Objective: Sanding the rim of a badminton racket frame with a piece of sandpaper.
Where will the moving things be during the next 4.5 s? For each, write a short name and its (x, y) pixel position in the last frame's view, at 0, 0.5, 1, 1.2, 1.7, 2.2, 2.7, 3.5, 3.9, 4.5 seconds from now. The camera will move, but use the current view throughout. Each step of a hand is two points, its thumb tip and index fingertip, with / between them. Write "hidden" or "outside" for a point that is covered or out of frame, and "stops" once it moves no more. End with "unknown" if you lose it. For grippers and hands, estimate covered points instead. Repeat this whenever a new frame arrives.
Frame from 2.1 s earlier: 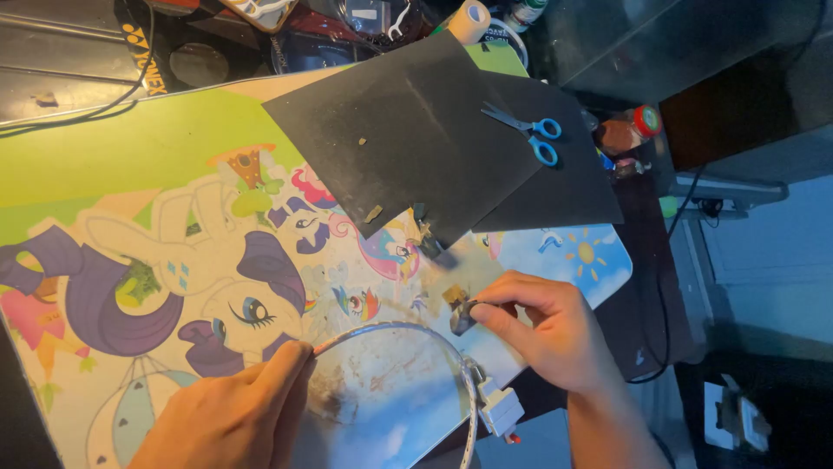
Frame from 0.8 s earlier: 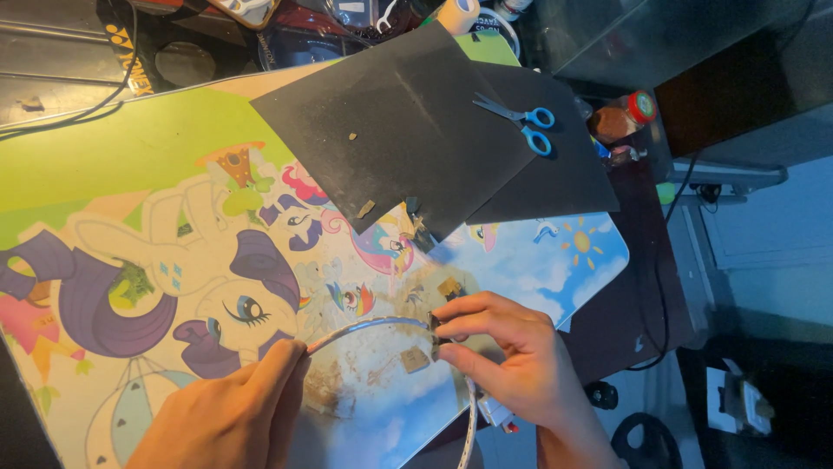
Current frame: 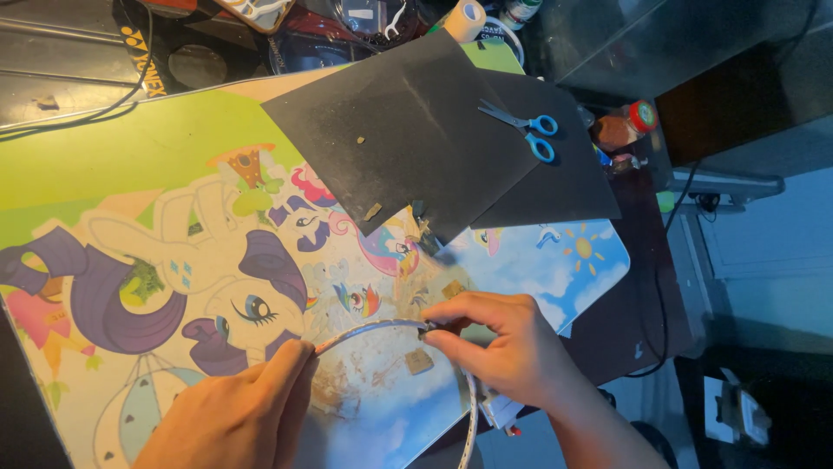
red and white badminton racket frame: (385, 323) (386, 322) (385, 321) (386, 321) (386, 320) (384, 321) (376, 303) (334, 326) (354, 321) (355, 321)
small worn sandpaper piece: (427, 330) (440, 333) (450, 325) (442, 330) (426, 332) (428, 326) (405, 308) (346, 327) (370, 323) (374, 323)
right hand: (436, 343)/(431, 319) (457, 345)/(438, 317) (470, 325)/(465, 301) (452, 336)/(449, 304) (430, 372)/(435, 340) (429, 346)/(436, 310) (417, 321)/(414, 304) (365, 337)/(349, 316) (382, 335)/(375, 316) (389, 335)/(382, 316)

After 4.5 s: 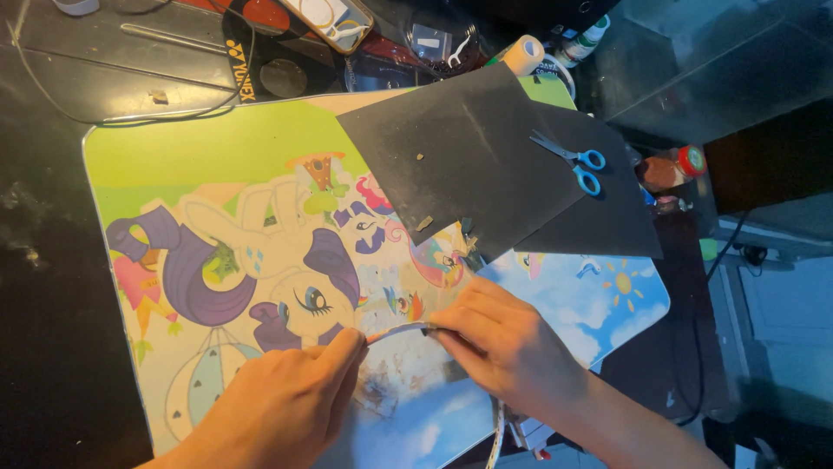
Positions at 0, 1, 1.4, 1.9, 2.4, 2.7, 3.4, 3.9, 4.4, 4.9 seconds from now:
small worn sandpaper piece: (428, 330) (403, 334) (434, 326) (442, 332) (434, 335) (423, 340) (447, 340) (430, 338) stops
left hand: (354, 375)/(348, 358) (347, 381)/(346, 356) (351, 381)/(346, 357) (351, 381)/(346, 361) (349, 385)/(346, 363) (348, 386)/(351, 362) (345, 386)/(344, 364) stops
right hand: (441, 342)/(437, 323) (415, 343)/(414, 327) (442, 340)/(444, 325) (451, 344)/(453, 327) (448, 352)/(442, 328) (443, 361)/(430, 334) (462, 358)/(452, 335) (453, 359)/(437, 330) (454, 366)/(436, 332) (455, 366)/(437, 331)

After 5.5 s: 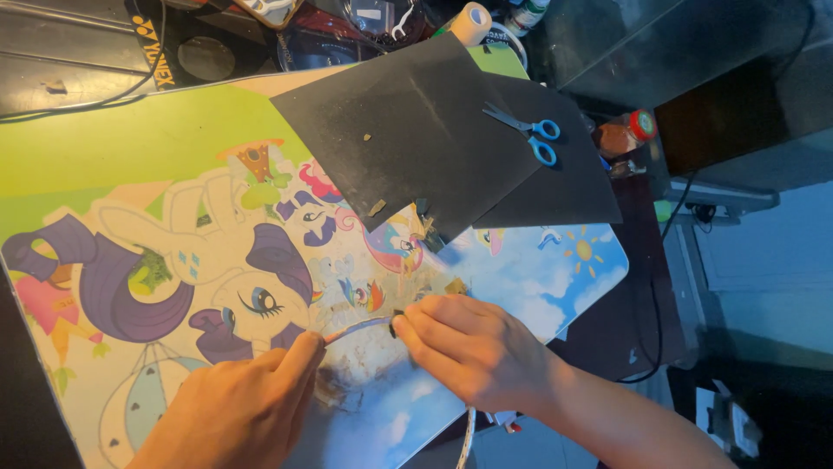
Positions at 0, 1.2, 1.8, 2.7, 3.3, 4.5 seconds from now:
red and white badminton racket frame: (375, 322) (334, 330) (277, 320) (291, 326) (318, 310) (326, 331)
small worn sandpaper piece: (394, 324) (350, 331) (338, 308) (349, 318) (358, 302) (354, 327)
left hand: (306, 386)/(302, 363) (288, 377)/(279, 361) (216, 394)/(195, 392) (250, 387)/(214, 383) (260, 397)/(240, 383) (276, 405)/(251, 398)
right hand: (421, 356)/(404, 326) (377, 343)/(359, 314) (355, 320)/(345, 297) (376, 336)/(361, 307) (375, 319)/(369, 302) (361, 339)/(362, 328)

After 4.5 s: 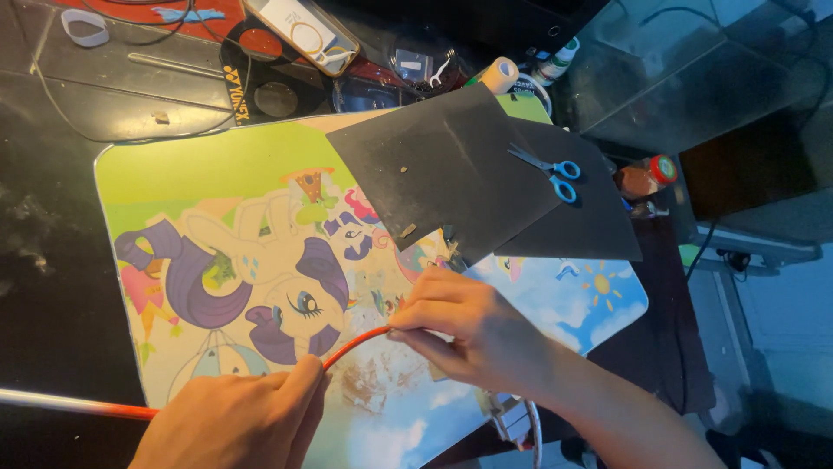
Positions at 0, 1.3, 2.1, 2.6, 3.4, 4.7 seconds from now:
red and white badminton racket frame: (364, 337) (379, 338) (381, 331) (386, 331) (380, 324) (382, 319)
small worn sandpaper piece: (392, 331) (416, 333) (429, 319) (453, 328) (442, 314) (447, 296)
left hand: (314, 405)/(293, 395) (309, 399)/(291, 401) (309, 393)/(284, 406) (305, 394)/(277, 409) (307, 391)/(286, 391) (301, 387)/(281, 384)
right hand: (397, 343)/(399, 333) (427, 343)/(423, 335) (433, 332)/(432, 329) (460, 338)/(458, 332) (454, 328)/(440, 310) (471, 268)/(465, 259)

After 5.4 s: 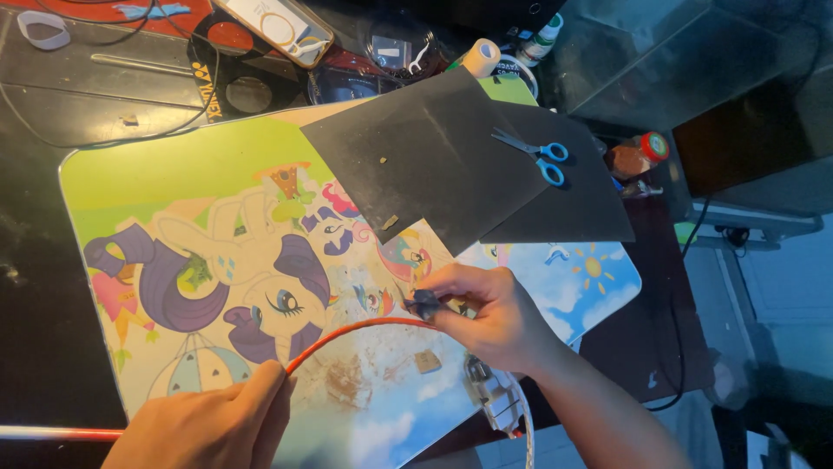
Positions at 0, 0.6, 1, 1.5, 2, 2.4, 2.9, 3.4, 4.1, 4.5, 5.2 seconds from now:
red and white badminton racket frame: (364, 323) (349, 325) (348, 331) (340, 346) (354, 331) (360, 331) (364, 337) (349, 337) (329, 312) (330, 334) (337, 336)
dark folded sandpaper strip: (424, 305) (397, 336) (390, 328) (359, 339) (394, 325) (409, 333) (401, 342) (378, 346) (383, 323) (373, 331) (406, 341)
left hand: (282, 399)/(260, 400) (285, 403)/(271, 386) (292, 403)/(268, 401) (308, 404)/(286, 400) (298, 407)/(279, 400) (296, 406)/(277, 402) (302, 407)/(284, 396) (291, 408)/(269, 412) (244, 409)/(220, 416) (249, 418)/(225, 429) (237, 428)/(220, 437)
right hand: (429, 319)/(418, 303) (401, 348)/(398, 322) (398, 342)/(399, 311) (362, 355)/(358, 330) (405, 335)/(405, 317) (425, 339)/(424, 324) (417, 340)/(410, 331) (388, 336)/(383, 330) (395, 315)/(390, 311) (383, 344)/(385, 327) (422, 350)/(426, 333)

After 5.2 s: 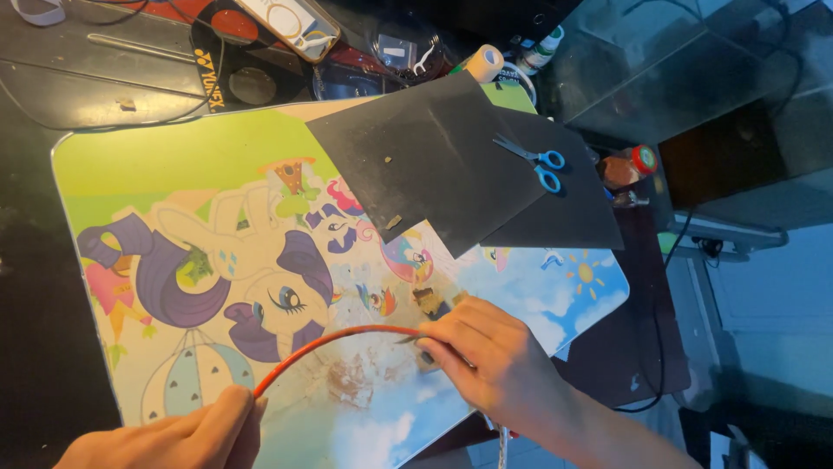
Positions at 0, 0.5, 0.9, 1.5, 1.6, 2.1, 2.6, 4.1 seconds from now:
red and white badminton racket frame: (338, 334) (337, 332) (312, 347) (323, 342) (316, 345) (342, 328) (339, 331) (355, 322)
dark folded sandpaper strip: (411, 339) (385, 335) hidden hidden hidden (402, 324) (417, 329) (440, 321)
left hand: (233, 426)/(215, 436) (251, 415)/(227, 424) (281, 406)/(257, 398) (289, 401)/(262, 396) (291, 396)/(264, 392) (272, 410)/(247, 409) (244, 422)/(229, 419) (270, 383)/(262, 407)
right hand: (426, 348)/(431, 331) (393, 345)/(394, 325) (343, 359)/(326, 330) (353, 347)/(351, 324) (340, 356)/(334, 330) (412, 339)/(412, 323) (429, 349)/(430, 330) (443, 328)/(447, 305)

